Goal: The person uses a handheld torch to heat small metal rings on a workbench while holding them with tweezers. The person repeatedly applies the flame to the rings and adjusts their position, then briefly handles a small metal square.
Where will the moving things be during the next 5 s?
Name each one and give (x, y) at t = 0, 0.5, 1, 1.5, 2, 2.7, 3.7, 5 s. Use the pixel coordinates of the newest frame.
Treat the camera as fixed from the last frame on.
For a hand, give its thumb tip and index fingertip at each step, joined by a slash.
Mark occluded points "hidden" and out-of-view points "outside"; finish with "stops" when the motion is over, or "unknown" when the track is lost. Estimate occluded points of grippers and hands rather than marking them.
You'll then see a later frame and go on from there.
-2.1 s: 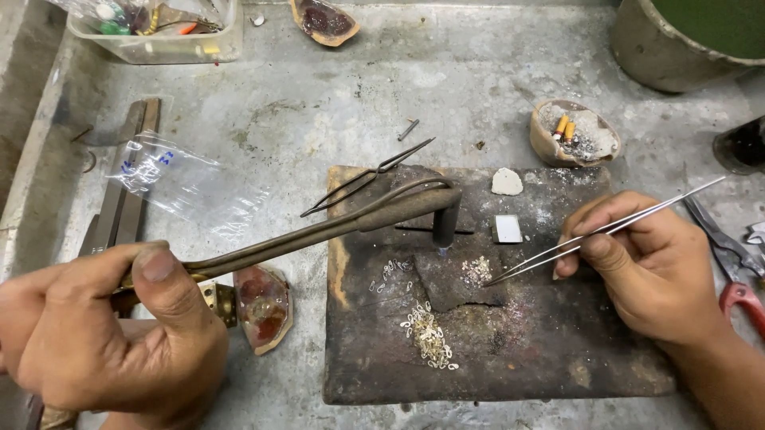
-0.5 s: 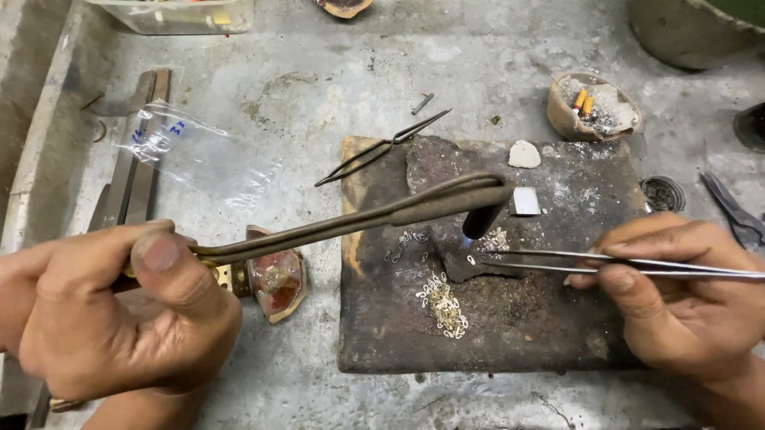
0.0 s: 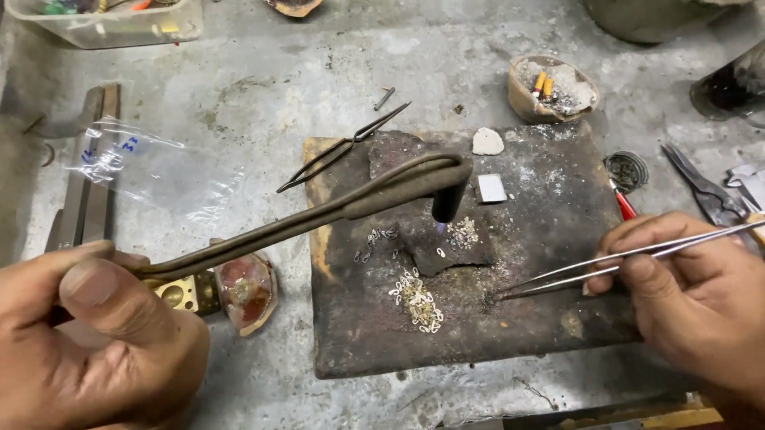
brass gas torch: (293, 223) (287, 217) (310, 237) (346, 268) (350, 297) (336, 287) (327, 280) (328, 270)
long steel tweezers: (633, 257) (635, 262) (642, 219) (631, 194) (607, 204) (604, 201) (602, 185) (608, 179)
left hand: (91, 254)/(123, 260) (67, 265)/(105, 249) (113, 257)/(154, 286) (171, 294)/(184, 286) (169, 309)/(172, 286) (136, 323)/(129, 298) (97, 309)/(105, 293) (104, 301)/(117, 287)
right hand: (629, 264)/(620, 257) (618, 272)/(610, 262) (612, 230)/(611, 224) (593, 211)/(587, 201) (581, 214)/(581, 207) (582, 213)/(581, 205) (572, 185)/(571, 191) (576, 176)/(574, 193)

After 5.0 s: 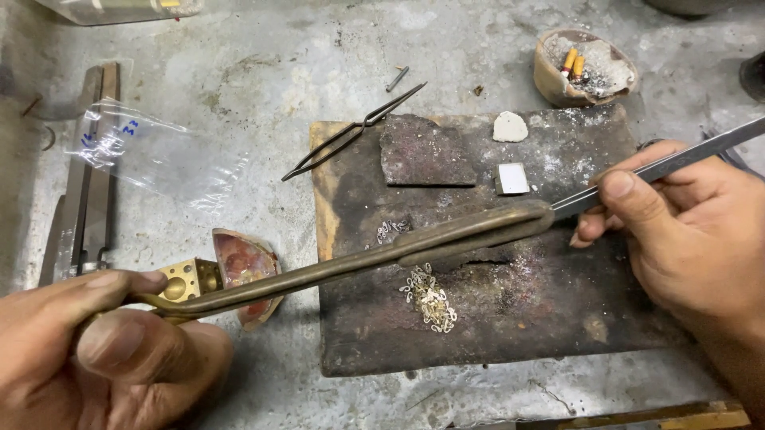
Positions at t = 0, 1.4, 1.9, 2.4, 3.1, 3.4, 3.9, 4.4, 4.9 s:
brass gas torch: (335, 268) (327, 259) (340, 261) (341, 261) (344, 286) (336, 277) (302, 260) (318, 262) (315, 260)
long steel tweezers: (646, 174) (668, 146) (630, 171) (626, 171) (623, 173) (630, 169) (633, 247) (547, 324) (539, 327)
left hand: (94, 302)/(112, 284) (98, 288)/(112, 273) (141, 287)/(142, 282) (138, 285)/(145, 282) (118, 321)/(123, 303) (102, 309)/(116, 292) (97, 285)/(112, 361) (130, 271)/(139, 297) (136, 273)/(154, 274)
right hand: (608, 169)/(604, 188) (641, 129)/(634, 151) (592, 172)/(592, 183) (586, 173)/(587, 183) (587, 173)/(585, 182) (590, 175)/(589, 181) (623, 263)/(621, 242) (566, 352)/(557, 308) (578, 347)/(558, 310)

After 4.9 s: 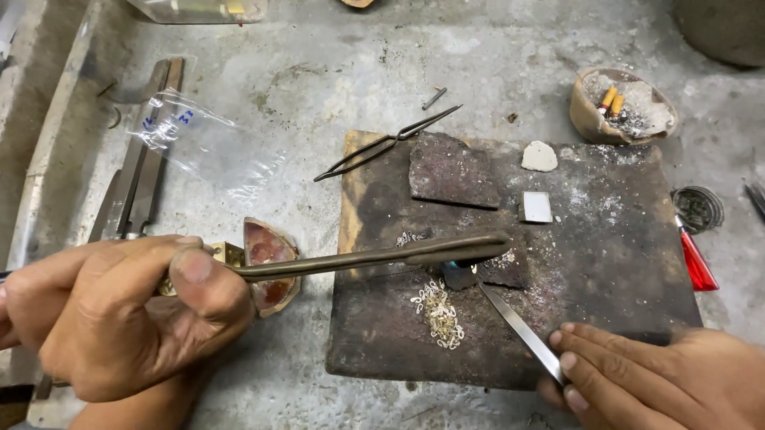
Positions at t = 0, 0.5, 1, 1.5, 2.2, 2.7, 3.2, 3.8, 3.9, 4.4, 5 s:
brass gas torch: (341, 262) (338, 277) (344, 275) (334, 254) (341, 281) (347, 278) (344, 277) (342, 279) (343, 280) stops
long steel tweezers: (551, 362) (542, 382) (539, 385) (531, 377) stops
left hand: (184, 250)/(198, 253) (140, 263)/(149, 275) (152, 259)/(155, 269) (122, 261)/(150, 241) (134, 291)/(135, 263) (144, 286)/(145, 257) (141, 289)/(142, 258) (140, 296)/(138, 261) (140, 296)/(139, 262) (141, 284)/(155, 263) (139, 288)/(149, 266)
right hand: (590, 389)/(573, 347) (561, 406)/(553, 374) (585, 410)/(552, 374) (561, 411)/(541, 377) (553, 406)/(537, 390) (559, 408)/(540, 386) (555, 409)/(542, 383) (550, 405)/(542, 379) (549, 403)/(544, 375) (549, 406)/(541, 375) (552, 407)/(538, 381)

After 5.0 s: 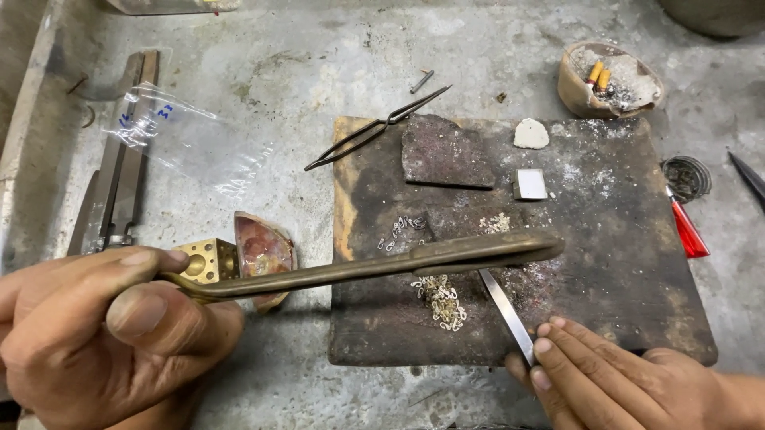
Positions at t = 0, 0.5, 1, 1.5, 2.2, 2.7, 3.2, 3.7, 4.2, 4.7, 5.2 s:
brass gas torch: (344, 271) (345, 268) (345, 271) (344, 270) (348, 273) (347, 270) (347, 272) (299, 202) (299, 201) (289, 191) (212, 191)
long steel tweezers: (528, 354) (528, 353) (528, 353) (528, 352) (530, 353) (531, 353) (531, 353) (531, 350) (530, 350) (532, 350) (471, 352)
small metal ring link: hidden hidden hidden hidden hidden hidden hidden (475, 248) (475, 248) (474, 248) (386, 245)
left hand: (128, 283)/(137, 262) (130, 283)/(130, 262) (134, 279)/(140, 261) (135, 280)/(138, 259) (148, 272)/(148, 267) (150, 269)/(144, 267) (143, 276)/(131, 270) (38, 252)/(110, 248) (39, 243)/(107, 241) (10, 242)/(94, 235) outside/(36, 241)
right hand: (555, 381)/(541, 357) (556, 382)/(539, 360) (552, 381)/(542, 358) (546, 378)/(545, 357) (545, 376)/(543, 357) (552, 381)/(543, 358) (551, 381)/(544, 355) (539, 375)/(544, 367) (550, 378)/(547, 356) (556, 384)/(534, 364) (456, 368)/(491, 364)

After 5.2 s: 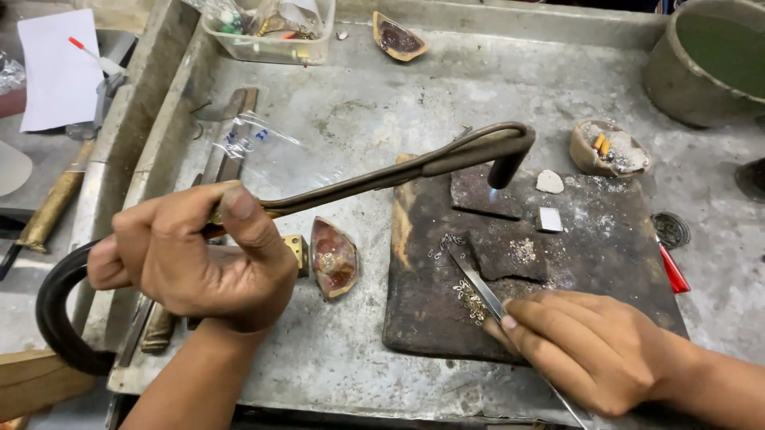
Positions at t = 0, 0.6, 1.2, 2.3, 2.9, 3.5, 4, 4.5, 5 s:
brass gas torch: (359, 184) (373, 190) (398, 198) (400, 213) (404, 227) (411, 234) (403, 228) (420, 237) (434, 249)
long steel tweezers: (509, 325) (645, 293) (620, 296) (648, 275) (637, 275) (675, 289) (684, 301) (685, 279) (653, 237)
left hand: (228, 190)/(241, 203) (257, 193)/(263, 203) (276, 189)/(273, 202) (279, 199)/(279, 223) (280, 207)/(285, 235) (281, 215)/(288, 227) (295, 202)/(297, 229) (298, 211)/(308, 256) (324, 231)/(318, 233)
right hand: (497, 338)/(525, 332) (618, 299)/(615, 288) (590, 309)/(591, 296) (611, 275)/(628, 274) (608, 279)/(614, 273) (670, 298)/(655, 283) (654, 309)/(651, 298) (657, 290)/(653, 278) (625, 250)/(620, 240)

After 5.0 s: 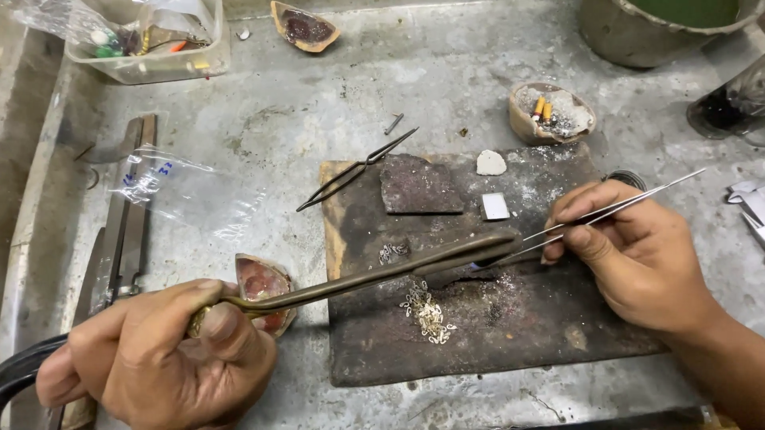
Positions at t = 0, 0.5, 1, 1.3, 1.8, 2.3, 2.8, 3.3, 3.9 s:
brass gas torch: (353, 282) (353, 289) (348, 298) (347, 298) (358, 300) (350, 290) stops
left hand: (200, 300)/(209, 294) (213, 301)/(215, 293) (169, 315)/(161, 307) (173, 313)/(174, 306) (191, 311)/(200, 296) (171, 305)/(183, 299) (195, 303)/(195, 298) (188, 304)/(191, 300) (189, 297)/(194, 296)
right hand: (571, 234)/(565, 223) (577, 229)/(570, 218) (573, 233)/(566, 221) (572, 233)/(566, 221) (578, 219)/(569, 205) (570, 222)/(561, 211) stops

